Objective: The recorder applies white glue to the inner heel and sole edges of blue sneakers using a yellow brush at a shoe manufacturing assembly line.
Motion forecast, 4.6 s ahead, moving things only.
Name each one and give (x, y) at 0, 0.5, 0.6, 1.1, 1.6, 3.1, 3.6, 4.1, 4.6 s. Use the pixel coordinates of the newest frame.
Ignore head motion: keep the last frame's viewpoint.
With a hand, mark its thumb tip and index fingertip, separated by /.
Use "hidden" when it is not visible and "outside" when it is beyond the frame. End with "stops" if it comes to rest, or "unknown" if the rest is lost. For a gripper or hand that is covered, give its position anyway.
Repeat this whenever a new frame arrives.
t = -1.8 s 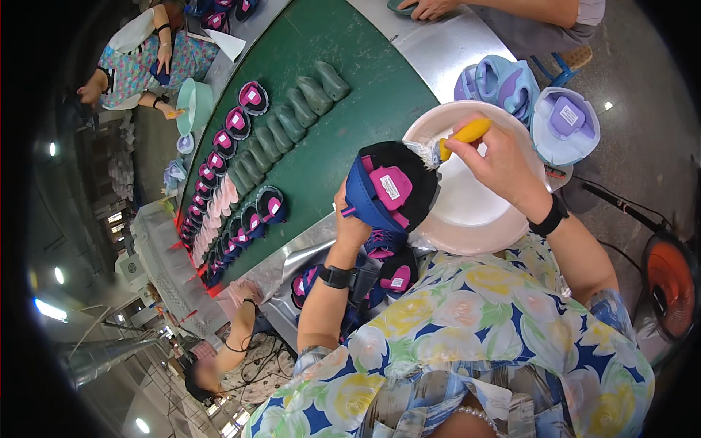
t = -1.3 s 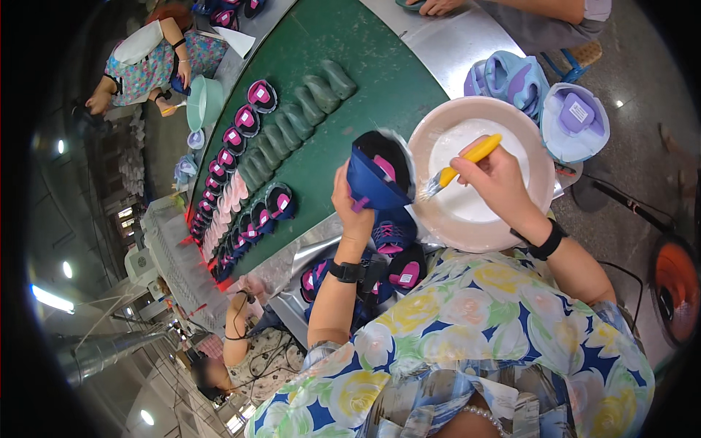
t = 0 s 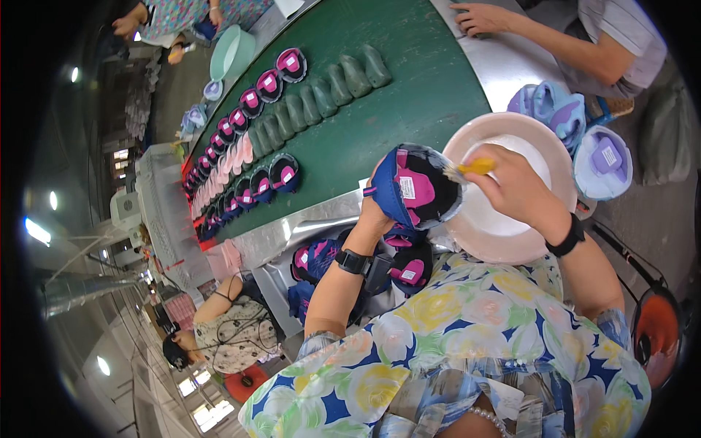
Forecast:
yellow-handled glue brush: (471, 169) (480, 177) (479, 183) (512, 176) (473, 200) (527, 116) (500, 143) (528, 152) (516, 159)
blue and pink sneaker upper: (414, 187) (332, 169) (313, 162) (295, 160) stops
blue and pink sneaker upper: (403, 235) (403, 235) (403, 235) (403, 235) (405, 218) (502, 232) (487, 198) (441, 188) (449, 179)
left hand: (401, 173)/(403, 158) (332, 179)/(326, 171) (317, 173)/(304, 164) (384, 212)/(376, 194) (397, 239)/(409, 227) (468, 239)/(487, 232) (470, 215)/(490, 207) (421, 187)/(421, 165) (428, 175)/(423, 153)
right hand: (472, 175)/(473, 162) (484, 176)/(485, 168) (483, 178)/(485, 171) (513, 173)/(516, 167) (477, 200)/(477, 195) (519, 121)/(525, 112) (490, 146)/(498, 129) (530, 159)/(534, 145) (508, 166)/(520, 157)

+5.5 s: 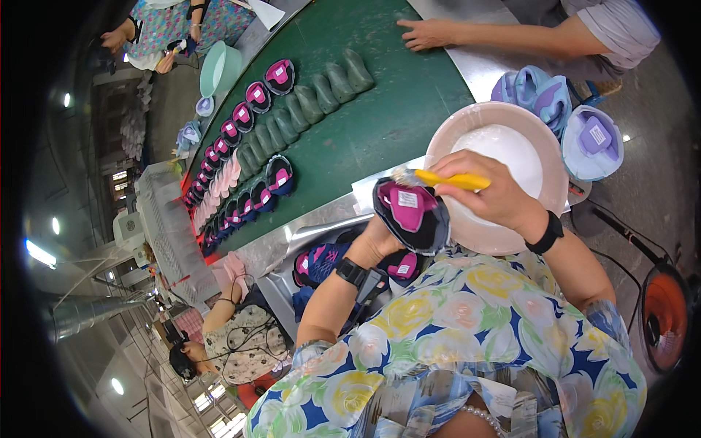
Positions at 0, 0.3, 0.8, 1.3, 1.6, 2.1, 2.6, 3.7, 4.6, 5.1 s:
yellow-handled glue brush: (440, 178) (440, 168) (459, 168) (485, 166) (487, 174) (508, 180) (528, 194) (515, 198) (495, 157) (504, 160)
blue and pink sneaker upper: (411, 215) (412, 209) (391, 183) (328, 176) (284, 182) stops
blue and pink sneaker upper: (403, 266) (403, 266) (403, 266) (403, 266) (403, 266) (417, 254) (403, 273) hidden hidden hidden
left hand: (407, 193)/(426, 187) (403, 184)/(426, 182) (369, 173)/(375, 157) (335, 191)/(324, 181) (309, 186)/(290, 184) (432, 265)/(412, 237) (385, 277)/(376, 267) (477, 279)/(476, 280) (472, 271)/(475, 275) (424, 270)/(422, 272)
right hand: (442, 193)/(442, 176) (438, 180)/(442, 167) (459, 175)/(460, 164) (491, 168)/(492, 162) (492, 171)/(493, 164) (514, 181)/(514, 174) (533, 190)/(531, 182) (522, 196)/(519, 187) (499, 147)/(499, 143) (511, 151)/(508, 147)

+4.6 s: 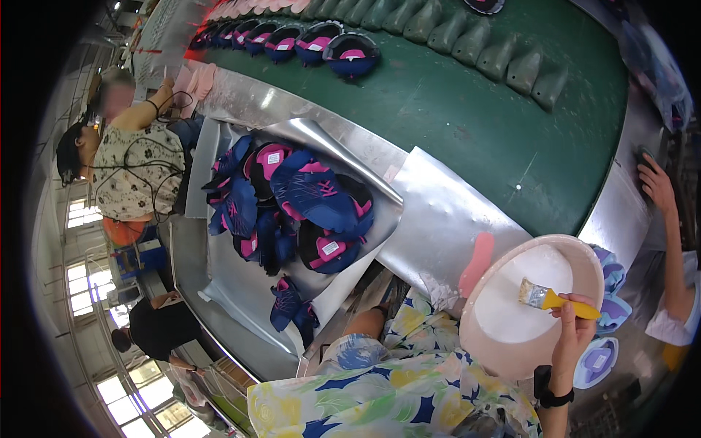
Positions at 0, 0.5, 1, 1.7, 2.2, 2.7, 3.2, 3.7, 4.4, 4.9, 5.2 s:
yellow-handled glue brush: (556, 301) (558, 312) (551, 314) (530, 302) (538, 344) (568, 376) (547, 361) (521, 393) (550, 382) (506, 374) (552, 345)
blue and pink sneaker upper: hidden hidden (358, 187) (356, 226) (407, 252) (506, 335) (519, 327) (481, 336) (487, 332) (494, 267) (396, 107)
left hand: (395, 302)/(392, 306) (377, 282)/(371, 279) (324, 189)/(343, 154) (365, 226)/(382, 207) (378, 233)/(396, 203) (485, 313)/(515, 272) (496, 294)/(522, 288) (507, 301)/(513, 313) (501, 308)/(517, 284) (471, 233)/(489, 210) (383, 111)/(382, 97)
right hand: (569, 304)/(570, 297) (570, 315)/(570, 307) (571, 318)/(562, 313) (532, 304)/(536, 298) (535, 349)/(543, 343) (561, 381)/(572, 370) (553, 368)/(554, 351) (511, 397)/(524, 393) (539, 385)/(552, 382) (505, 379)/(516, 371) (559, 353)/(566, 344)

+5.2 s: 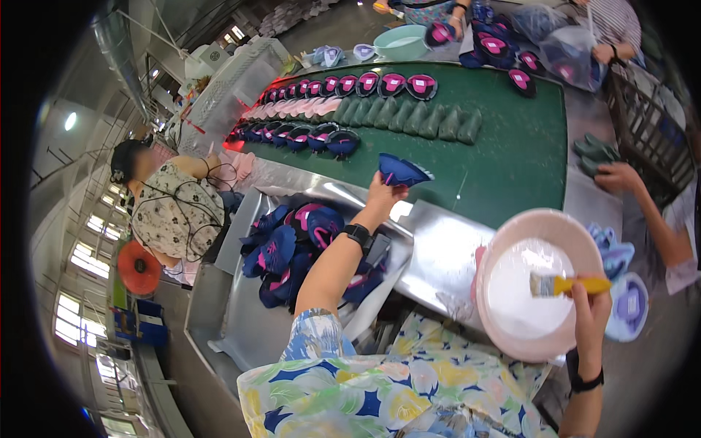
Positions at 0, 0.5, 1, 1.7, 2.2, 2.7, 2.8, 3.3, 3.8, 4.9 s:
yellow-handled glue brush: (568, 286) (566, 288) (556, 301) (536, 299) (585, 260) (570, 278) (566, 282) (571, 300) (550, 294) (564, 301)
blue and pink sneaker upper: (403, 171) (363, 150) stops
blue and pink sneaker upper: (322, 226) (322, 226) (372, 227) (384, 254) (490, 250) (524, 246) (532, 247) (495, 290) (509, 293) (493, 268)
left hand: (395, 177)/(393, 169) (354, 200)/(356, 191) (355, 225)/(359, 202) (370, 248)/(378, 242) (466, 244)/(479, 214) (486, 251)/(495, 223) (498, 248)/(513, 228) (492, 267)/(505, 283) (500, 273)/(516, 289) (484, 243)/(496, 227)
right hand: (579, 286)/(580, 278) (580, 281)/(577, 279) (563, 301)/(568, 294) (532, 304)/(540, 295) (589, 262)/(596, 253) (574, 271)/(574, 275) (574, 272)/(571, 277) (566, 311)/(578, 298) (545, 307)/(555, 295) (560, 311)/(569, 298)

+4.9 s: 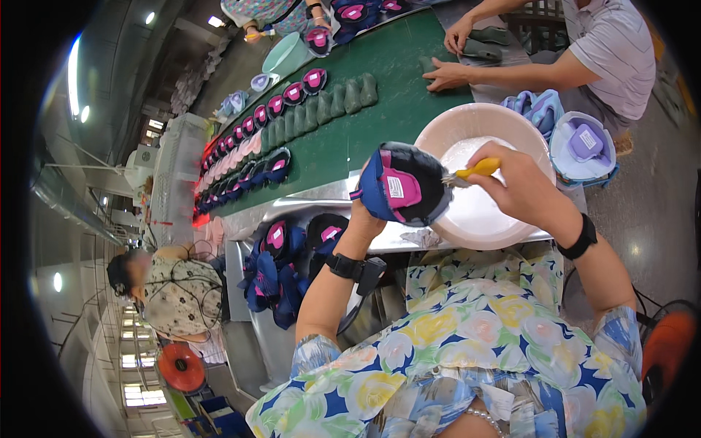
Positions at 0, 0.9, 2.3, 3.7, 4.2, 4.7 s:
yellow-handled glue brush: (472, 171) (500, 177) (478, 158) (444, 180) (467, 158) (464, 164)
blue and pink sneaker upper: (403, 184) (289, 171) stops
blue and pink sneaker upper: (328, 232) (328, 232) (348, 195) (427, 211) (420, 200) (414, 193)
left hand: (379, 169)/(389, 152) (301, 190)/(299, 180) (328, 202)/(330, 183) (422, 186)/(450, 196) (409, 181)/(428, 175) (391, 173)/(406, 158)
right hand: (475, 182)/(475, 165) (507, 165)/(509, 160) (480, 164)/(482, 153) (451, 196)/(450, 176) (467, 168)/(471, 153) (468, 175)/(472, 161)

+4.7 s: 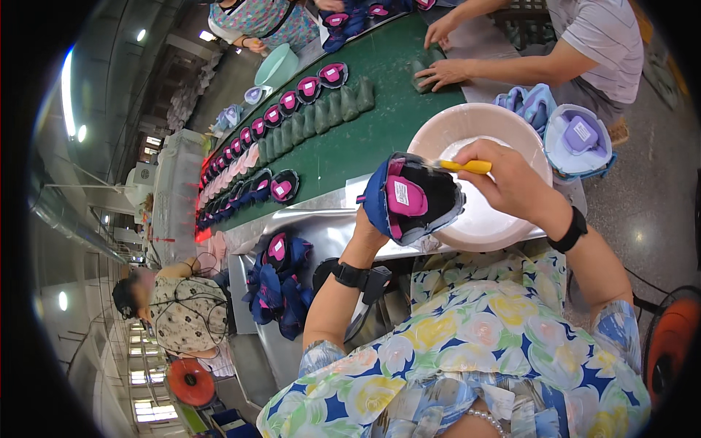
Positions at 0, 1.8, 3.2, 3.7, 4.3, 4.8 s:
yellow-handled glue brush: (460, 166) (493, 157) (448, 188) (480, 132) (481, 156) (482, 163)
blue and pink sneaker upper: (285, 186) (270, 179) (260, 184) stops
blue and pink sneaker upper: (412, 198) (290, 167) stops
blue and pink sneaker upper: hidden (335, 137) (387, 212) (386, 182) (402, 150) (419, 198)
left hand: (387, 180)/(402, 163) (271, 165)/(274, 167) (387, 224)/(396, 205) (372, 188)/(375, 167) (384, 162)/(371, 140) (411, 174)/(438, 181)
right hand: (465, 177)/(467, 163) (498, 147)/(503, 142) (452, 198)/(452, 186) (485, 137)/(488, 124) (483, 142)/(490, 146) (488, 176)/(489, 158)

